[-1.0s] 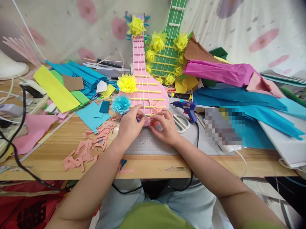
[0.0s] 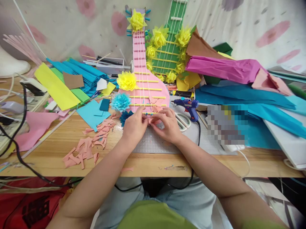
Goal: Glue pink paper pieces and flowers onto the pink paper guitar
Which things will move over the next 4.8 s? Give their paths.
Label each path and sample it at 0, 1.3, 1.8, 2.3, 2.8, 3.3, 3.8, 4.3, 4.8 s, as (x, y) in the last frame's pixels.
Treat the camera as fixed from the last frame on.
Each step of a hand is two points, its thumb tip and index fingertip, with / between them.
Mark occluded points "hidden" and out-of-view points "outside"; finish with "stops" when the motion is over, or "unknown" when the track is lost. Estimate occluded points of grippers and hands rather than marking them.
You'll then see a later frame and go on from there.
left hand: (146, 120)/(147, 109) (144, 113)/(142, 105) (145, 114)/(142, 106) (146, 115)/(144, 104) (142, 112)/(139, 102) (136, 110)/(132, 99) (148, 110)/(151, 102) (167, 119)/(167, 110) (163, 118)/(160, 108)
right hand: (153, 123)/(150, 118) (153, 122)/(153, 121) (153, 122)/(153, 121) (153, 123)/(153, 122) (159, 122)/(158, 119) (173, 116)/(171, 118) (161, 117)/(171, 113) (166, 121)/(171, 114) (166, 119)/(171, 111)

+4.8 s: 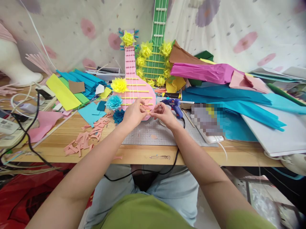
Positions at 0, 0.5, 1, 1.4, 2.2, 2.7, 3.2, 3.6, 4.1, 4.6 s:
blue hot glue gun: (174, 105) (174, 105) (174, 105) (174, 105) (166, 106) (160, 109) (160, 108) (161, 107) (173, 101) (172, 104)
left hand: (148, 114)/(145, 106) (148, 112)/(144, 104) (142, 110)/(138, 104) (137, 109)/(134, 104) (135, 112)/(129, 103) (137, 111)/(130, 103) (136, 112)/(130, 103) (140, 112)/(134, 104) (128, 105)/(125, 95) (127, 108)/(127, 96)
right hand: (149, 114)/(156, 109) (150, 111)/(155, 107) (153, 108)/(153, 103) (189, 94)/(193, 90) (162, 109)/(162, 115) (155, 113)/(160, 117) (155, 113)/(160, 117) (157, 110)/(160, 115) (167, 104)/(171, 106) (167, 106)/(172, 108)

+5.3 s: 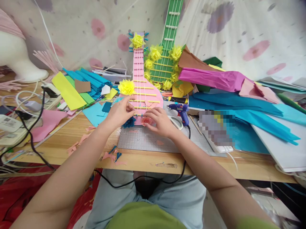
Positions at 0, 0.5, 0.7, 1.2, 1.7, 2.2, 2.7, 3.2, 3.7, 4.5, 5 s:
left hand: (135, 112)/(136, 100) (138, 114)/(141, 105) (139, 116)/(144, 108) (141, 116)/(144, 108) (135, 110)/(138, 100) (136, 110)/(140, 102) (143, 116)/(147, 112) (143, 118)/(149, 114) (142, 119)/(150, 109) (138, 123)/(143, 107) (137, 124)/(140, 105)
right hand: (145, 122)/(143, 117) (146, 128)/(143, 125) (147, 128)/(144, 127) (150, 124)/(147, 122) (144, 122)/(145, 118) (142, 125)/(143, 122) (144, 128)/(144, 125) (144, 128)/(144, 125) (145, 127)/(144, 124) (151, 123)/(151, 119) (151, 123)/(151, 118)

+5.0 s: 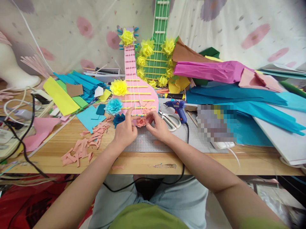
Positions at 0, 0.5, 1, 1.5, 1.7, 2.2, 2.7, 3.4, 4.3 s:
left hand: (132, 126)/(133, 106) (130, 128)/(129, 110) (134, 130)/(131, 114) (131, 129)/(132, 113) (131, 129)/(131, 114) (139, 131)/(134, 113) (138, 131)/(133, 112) (139, 132)/(132, 114) (140, 134)/(133, 114)

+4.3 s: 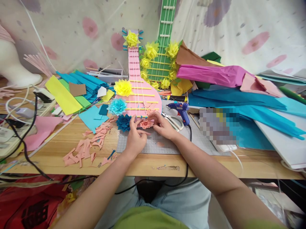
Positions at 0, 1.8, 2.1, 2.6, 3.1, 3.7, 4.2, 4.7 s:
pink paper guitar: (141, 95) (140, 96) (140, 97) (132, 96) (131, 98) (132, 101) (125, 103) (119, 103)
left hand: (144, 135)/(137, 115) (117, 82)/(114, 90) (119, 81)/(118, 92) (108, 79)/(110, 87) (117, 76)/(114, 83) (131, 78)/(128, 82) (121, 77)/(118, 77) unknown
right hand: (155, 127)/(149, 118) (163, 111)/(163, 106) (160, 111)/(158, 105) (151, 116)/(152, 106) (139, 129)/(145, 119) (134, 130)/(140, 127) (125, 130)/(130, 133) (116, 128)/(120, 133)

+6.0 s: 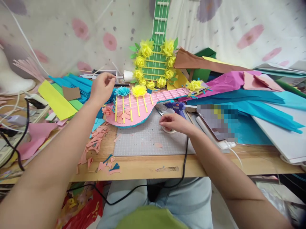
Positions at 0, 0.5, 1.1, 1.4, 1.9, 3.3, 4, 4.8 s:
blue hot glue gun: (178, 108) (178, 110) (177, 108) (177, 108) (189, 105) (127, 105) (127, 107) (130, 110)
left hand: (115, 81)/(116, 81) (119, 118)/(119, 115) (126, 116)/(126, 113) (127, 117)/(128, 114) (123, 111)/(126, 111) (126, 116)/(124, 114) (129, 121)/(127, 120) (111, 116)/(107, 116)
right hand: (158, 125)/(161, 126) (177, 117)/(188, 118) (171, 112)/(177, 112) (171, 112)/(176, 112) (180, 109)/(182, 111) (125, 121)/(126, 112) (127, 122)/(126, 113) (126, 117)/(130, 114)

